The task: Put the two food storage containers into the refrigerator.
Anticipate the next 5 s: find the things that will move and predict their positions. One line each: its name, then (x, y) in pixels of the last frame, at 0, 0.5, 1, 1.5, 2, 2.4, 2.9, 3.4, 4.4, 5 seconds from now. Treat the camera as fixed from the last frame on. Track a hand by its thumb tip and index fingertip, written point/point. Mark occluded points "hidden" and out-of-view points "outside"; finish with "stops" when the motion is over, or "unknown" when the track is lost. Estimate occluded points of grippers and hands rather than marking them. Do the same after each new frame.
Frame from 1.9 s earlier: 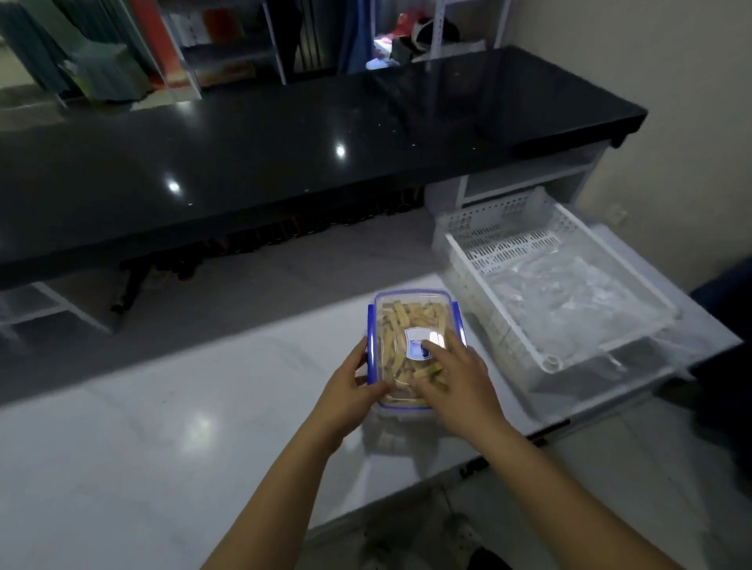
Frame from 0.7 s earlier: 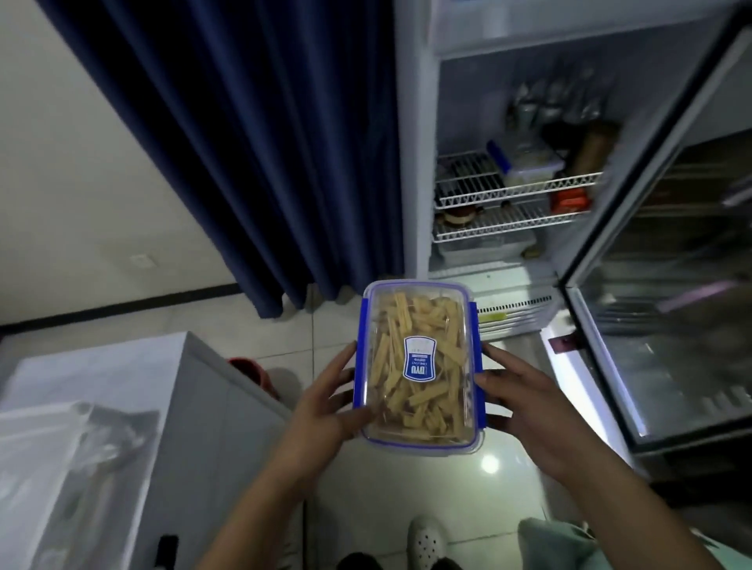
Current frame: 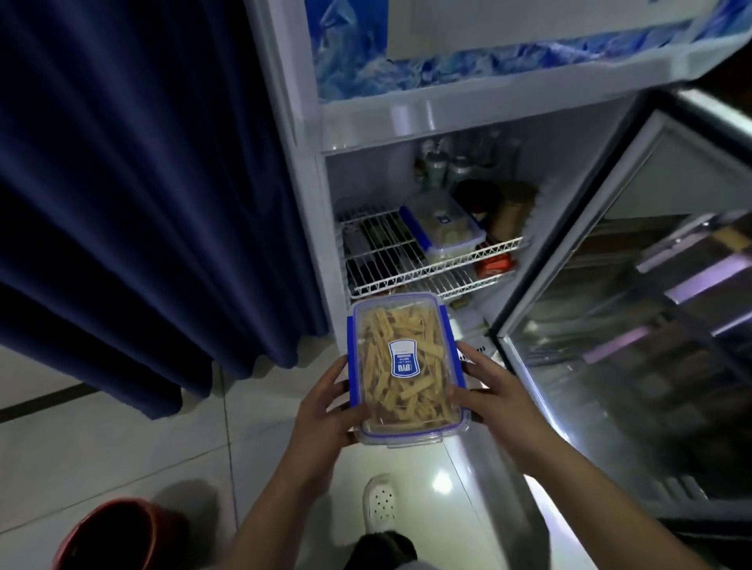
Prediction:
clear food container with blue clips: (404, 368) (408, 275) (402, 260) (386, 231) (386, 232) (388, 237) (388, 237) (388, 237) (388, 237) hidden
glass refrigerator door: (640, 329) (640, 329) (640, 329) (640, 329) (640, 329) (640, 329) (640, 329) (643, 357) (542, 281) (460, 247)
left hand: (373, 405)/(355, 357) (392, 300)/(382, 269) (413, 315)/(420, 274) (390, 264)/(404, 233) (415, 290)/(405, 246) (431, 280)/(417, 238) (571, 270)/(581, 210) outside (573, 315)/(583, 239) (376, 275)/(372, 209)
right hand: (447, 392)/(451, 343) (443, 290)/(436, 259) (434, 262)/(430, 246) (459, 261)/(445, 232) (459, 273)/(447, 236) (476, 270)/(469, 233) (734, 250)/(727, 202) outside (601, 258)/(637, 179) (463, 220)/(486, 158)

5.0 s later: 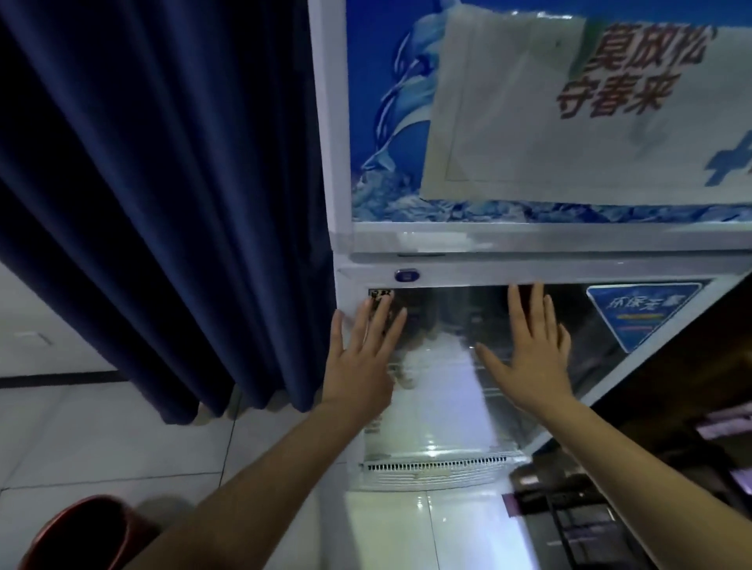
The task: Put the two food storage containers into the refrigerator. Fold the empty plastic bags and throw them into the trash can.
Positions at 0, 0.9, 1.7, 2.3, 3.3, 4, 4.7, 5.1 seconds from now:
glass refrigerator door: (482, 358) (382, 485) hidden hidden hidden hidden hidden hidden
left hand: (383, 370)/(392, 308) outside unknown
right hand: (480, 342)/(516, 286) outside outside outside unknown

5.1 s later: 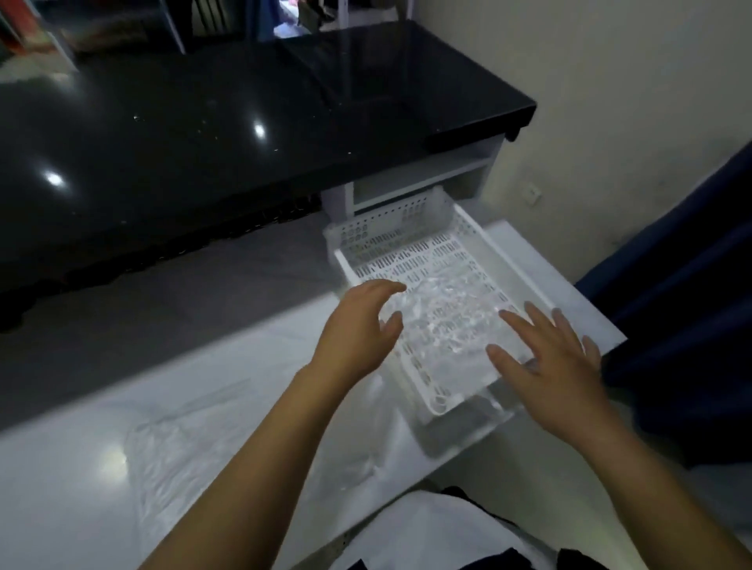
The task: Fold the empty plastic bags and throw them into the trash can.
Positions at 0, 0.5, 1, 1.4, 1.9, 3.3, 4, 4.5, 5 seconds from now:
clear plastic bag: (452, 323) (466, 313) (326, 323) (205, 440) (194, 483) (233, 450) (234, 444) (217, 448) (218, 440)
left hand: (399, 311)/(405, 285) (411, 290)/(419, 277) (290, 399)/(294, 383) (192, 509)/(184, 473) (148, 503)/(128, 486) (185, 444)/(163, 411) (180, 475)/(136, 450) (179, 429)/(157, 389) (169, 429)/(173, 411)
right hand: (490, 345)/(499, 308) (529, 324)/(521, 301) (349, 350)/(327, 304) (231, 441)/(217, 389) (218, 485)/(201, 438) (239, 384)/(239, 346) (276, 404)/(273, 362) (230, 420)/(223, 377) (240, 498)/(220, 449)

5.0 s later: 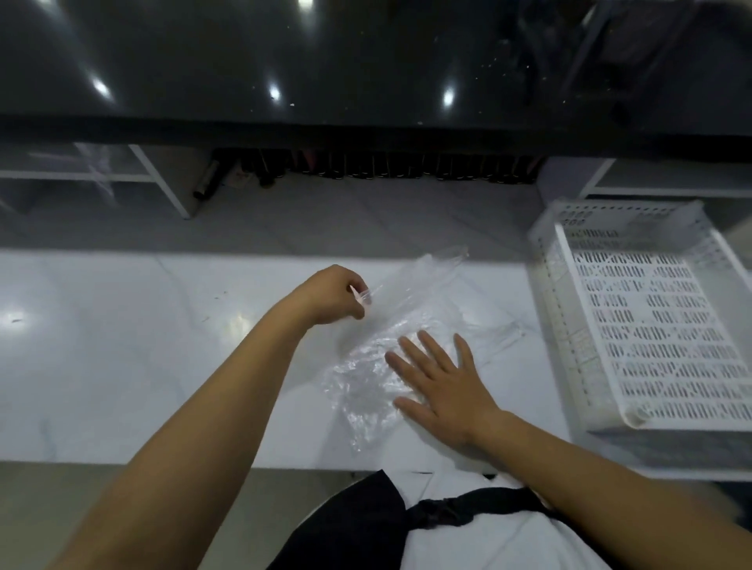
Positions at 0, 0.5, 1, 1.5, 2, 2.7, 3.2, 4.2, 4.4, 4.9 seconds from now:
clear plastic bag: (394, 341) (443, 357) (419, 362) (420, 363) (419, 367) (414, 389) (403, 390) (372, 352) (378, 341) (461, 388)
left hand: (363, 312)/(368, 300) (413, 406)/(432, 356) (415, 368)/(395, 329) (414, 384)/(393, 343) (404, 401)/(372, 352) (346, 357)/(327, 338) (352, 383)/(355, 360) (329, 342)/(327, 309) (344, 320)/(347, 282) (440, 384)/(456, 346)
right hand: (398, 396)/(392, 349) (474, 383)/(461, 364) (420, 366)/(416, 328) (433, 346)/(430, 310) (449, 338)/(450, 303) (447, 375)/(474, 333) (434, 405)/(429, 356) (420, 406)/(399, 364) (404, 397)/(388, 356) (486, 348)/(477, 324)

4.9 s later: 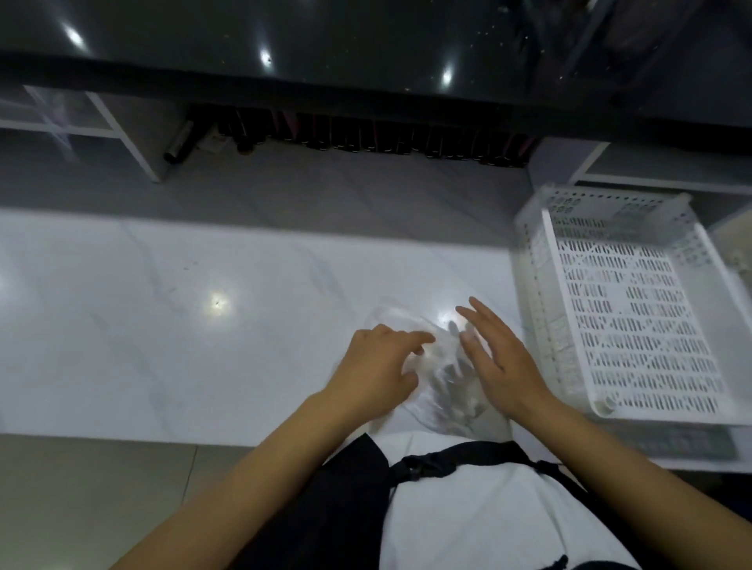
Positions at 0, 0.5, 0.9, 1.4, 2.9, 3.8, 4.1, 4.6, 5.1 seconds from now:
clear plastic bag: (435, 370) (418, 379) (416, 369) (398, 353) (385, 366) outside outside outside outside
left hand: (413, 366)/(433, 328) (405, 340)/(417, 317) (426, 350)/(411, 304) (379, 343)/(365, 296) (360, 342)/(373, 342) outside outside outside outside
right hand: (462, 331)/(456, 306) (430, 366)/(436, 323) (415, 367)/(427, 321) (417, 375)/(435, 322) (377, 388)/(395, 360) outside/(653, 562) outside outside outside

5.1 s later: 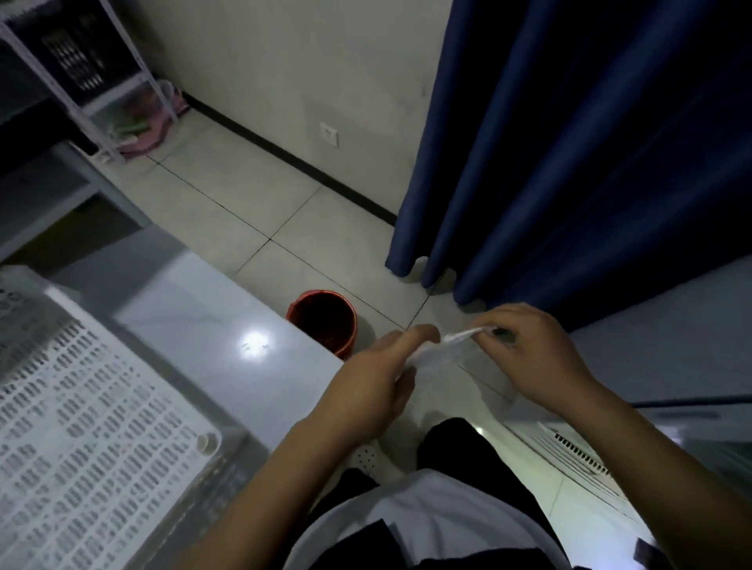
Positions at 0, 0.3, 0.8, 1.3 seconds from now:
clear plastic bag: (444, 349) (429, 263) (360, 296) (320, 313)
left hand: (419, 370)/(439, 339) (417, 294)/(422, 277) (384, 302)/(366, 306) (348, 313)/(330, 316)
right hand: (476, 335)/(469, 328) (443, 252)/(432, 243) (422, 273)/(411, 259) (395, 284)/(391, 271)

